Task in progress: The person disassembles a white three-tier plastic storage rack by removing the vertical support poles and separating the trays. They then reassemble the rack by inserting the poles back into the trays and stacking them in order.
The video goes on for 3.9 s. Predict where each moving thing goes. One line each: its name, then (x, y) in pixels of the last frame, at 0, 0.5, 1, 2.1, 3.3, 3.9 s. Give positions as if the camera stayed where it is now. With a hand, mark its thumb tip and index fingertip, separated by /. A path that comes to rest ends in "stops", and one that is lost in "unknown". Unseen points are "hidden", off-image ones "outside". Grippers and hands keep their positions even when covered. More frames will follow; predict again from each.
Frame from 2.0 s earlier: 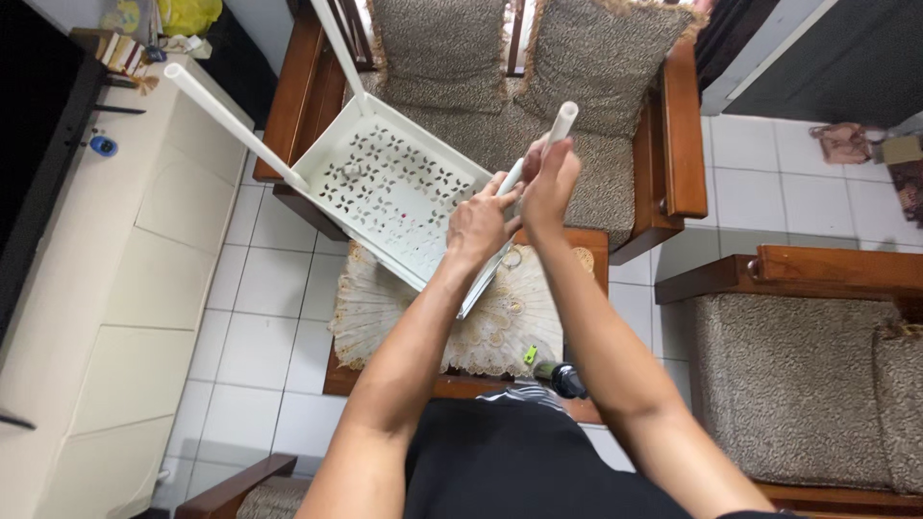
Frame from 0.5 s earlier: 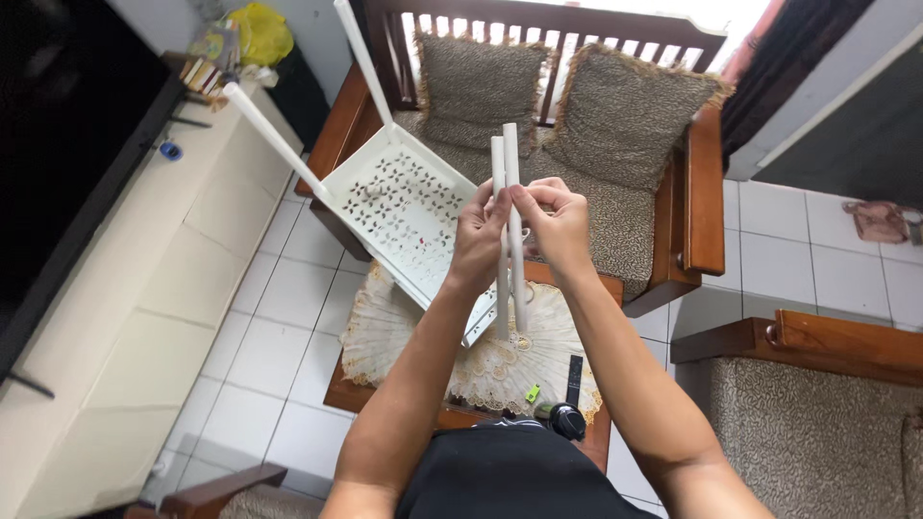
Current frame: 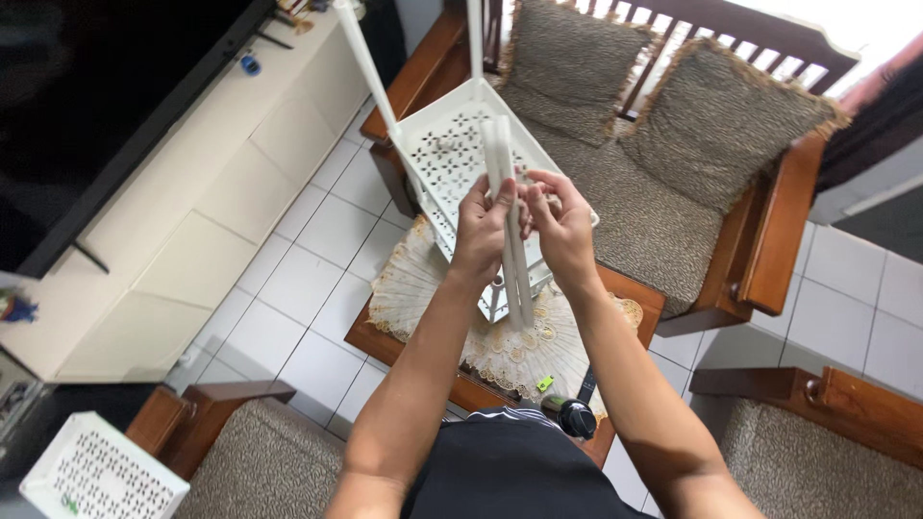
white plastic pole: (513, 223) (406, 216) (315, 247) (233, 369) (96, 450) (91, 446)
white plastic pole: (500, 223) (388, 223) (276, 282) (121, 450) (82, 430) hidden
left hand: (508, 181)/(521, 172) (391, 184)/(414, 194) (244, 243)/(287, 246) (150, 452)/(150, 454) (117, 456)/(118, 455) (99, 465)/(99, 464)
right hand: (531, 192)/(524, 186) (430, 251)/(428, 277) (323, 275)/(321, 303) (237, 381)/(257, 380) (129, 466)/(134, 462) (110, 463)/(118, 457)

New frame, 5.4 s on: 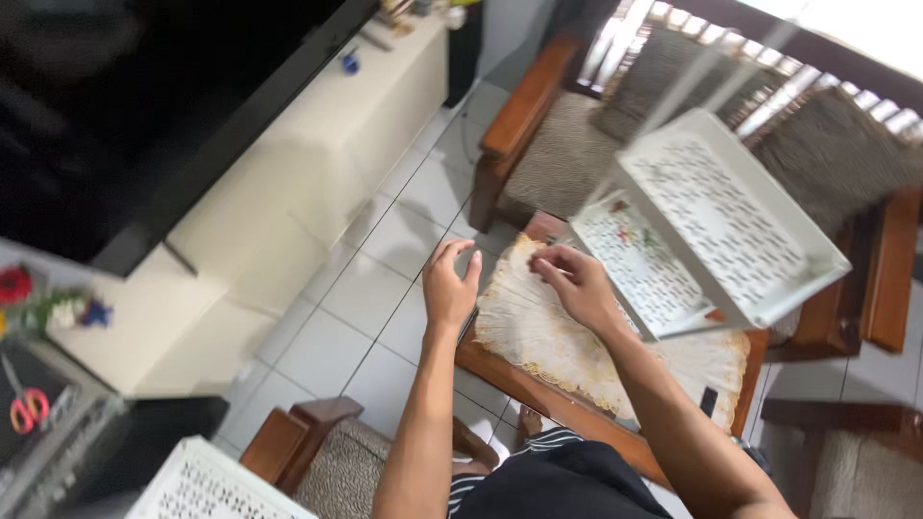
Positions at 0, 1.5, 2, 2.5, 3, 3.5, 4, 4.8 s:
white three-tier plastic rack: (707, 238) (675, 241) (686, 225) (681, 234) (673, 237) (674, 249) (666, 254) (666, 257)
white plastic pole: (678, 94) (678, 94) (698, 62) (749, 4) outside (749, 17) (726, 32) (735, 12)
left hand: (475, 253)/(469, 243) (608, 204)/(592, 177) (622, 177)/(615, 146) (630, 176)/(626, 144) (635, 176)/(627, 150) (633, 177)/(622, 165) (627, 188)/(624, 152) (636, 179)/(637, 154)
right hand: (543, 261)/(536, 259) (796, 268)/(791, 270) (679, 113)/(689, 92) (643, 81)/(634, 112) (652, 82)/(647, 96) (662, 99)/(654, 102) (677, 94)/(641, 138) (675, 109)/(625, 124)

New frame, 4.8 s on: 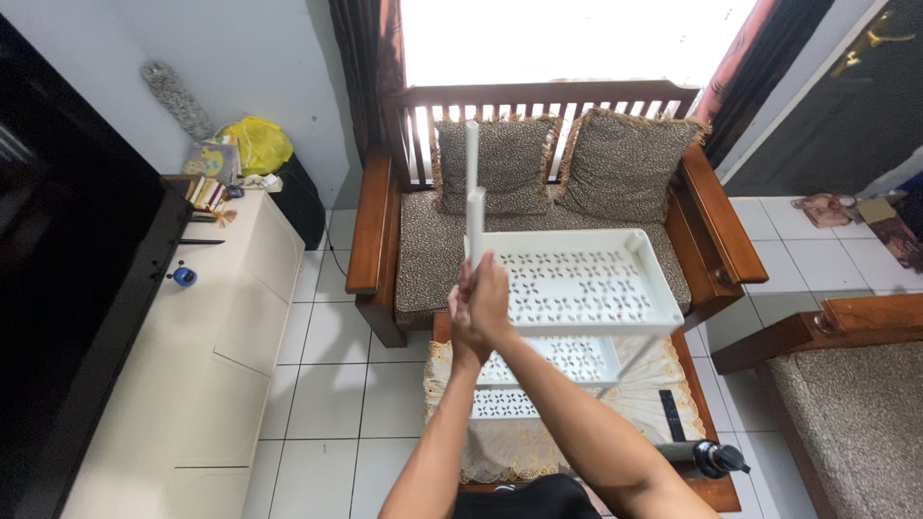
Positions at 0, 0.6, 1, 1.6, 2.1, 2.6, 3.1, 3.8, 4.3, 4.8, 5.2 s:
white three-tier plastic rack: (570, 303) (577, 328) (576, 333) (551, 349) stops
white plastic pole: (476, 252) (501, 216) (510, 288) (497, 367) (469, 489) outside outside outside outside hidden hidden
left hand: (500, 299)/(488, 275) (500, 351)/(483, 341) (497, 365)/(475, 345) (433, 359)/(400, 344) outside outside outside outside outside outside outside
right hand: (492, 248)/(460, 273) (503, 201)/(490, 209) (533, 285)/(508, 282) (530, 369)/(508, 363) (577, 436)/(553, 451) outside outside outside outside outside outside

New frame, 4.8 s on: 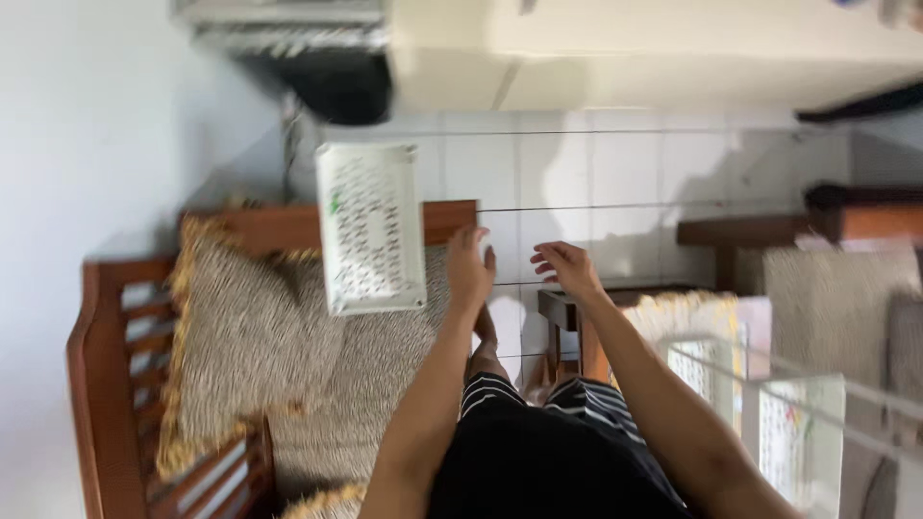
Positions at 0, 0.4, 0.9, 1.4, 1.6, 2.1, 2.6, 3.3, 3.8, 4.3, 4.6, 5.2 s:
white three-tier plastic rack: (786, 425) (786, 425) (786, 425) (778, 447) (768, 447) (774, 463) (791, 469) (809, 479) (813, 491) (840, 467) (841, 457) (841, 457)
left hand: (488, 249)/(484, 230) (660, 291)/(673, 276) (914, 389)/(908, 371) outside outside outside outside outside outside outside outside outside
right hand: (545, 248)/(536, 249) (692, 269)/(681, 261) outside outside outside outside outside outside outside outside outside outside

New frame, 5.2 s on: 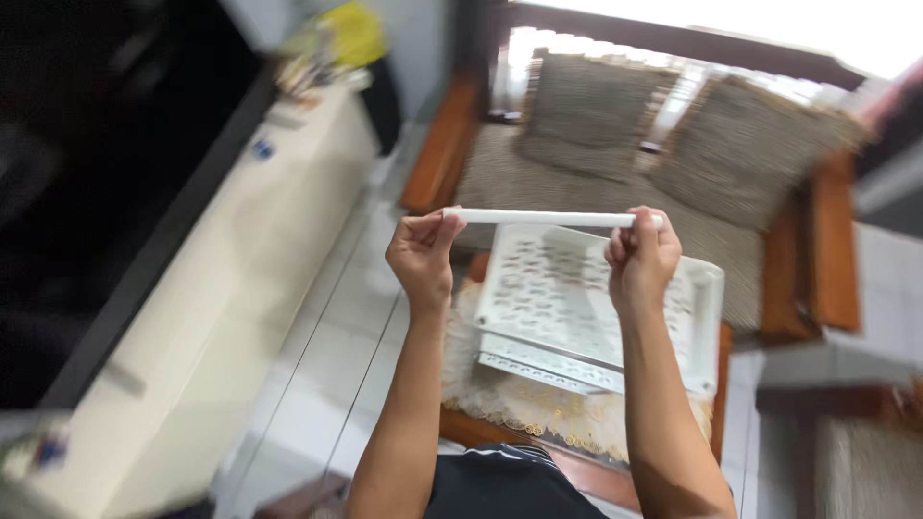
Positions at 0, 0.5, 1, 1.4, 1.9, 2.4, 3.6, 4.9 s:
white three-tier plastic rack: (591, 314) (591, 314) (591, 314) (591, 314) (591, 314) (591, 314) (530, 309) (510, 312)
white plastic pole: (555, 219) (380, 324) (215, 506) outside outside hidden hidden hidden
left hand: (450, 216)/(444, 220) (293, 339)/(272, 338) (295, 493)/(283, 491) outside outside outside (433, 323)/(435, 338) (380, 289)/(409, 290)
right hand: (646, 208)/(632, 216) (456, 302)/(469, 327) (303, 498)/(303, 498) outside outside outside (601, 380)/(601, 379) (667, 384)/(629, 351)

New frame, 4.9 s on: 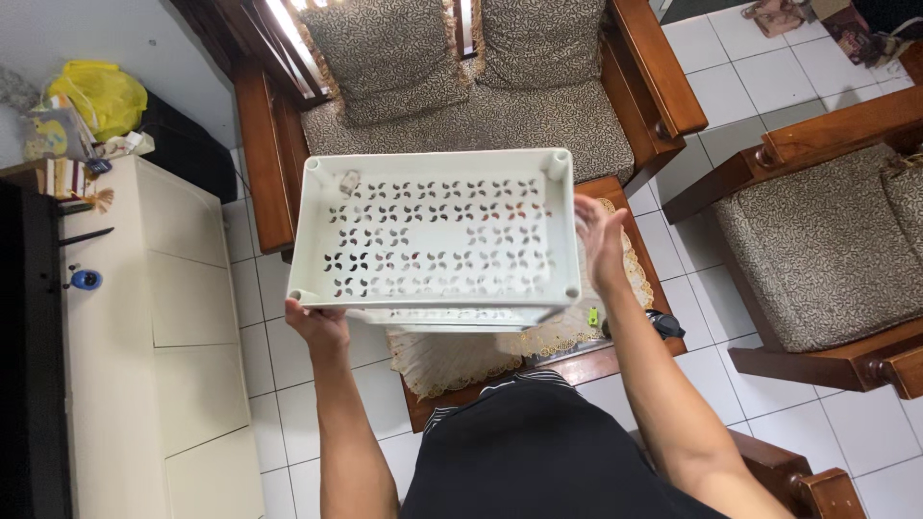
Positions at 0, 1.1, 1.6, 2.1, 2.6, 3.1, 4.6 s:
white three-tier plastic rack: (436, 238) (423, 244) (420, 232) (420, 228) (424, 220) (416, 227) (432, 227)
left hand: (281, 300)/(317, 281) (491, 272)/(465, 274) (480, 247)/(457, 257) (475, 247)/(450, 254) (477, 243)/(452, 251) (472, 247)/(444, 253) (433, 312)/(410, 319)
right hand: (619, 211)/(567, 204) (511, 253)/(503, 279) (472, 259)/(483, 272) (471, 260)/(476, 261) (469, 254)/(486, 263) (508, 240)/(492, 268) (554, 201)/(542, 194)

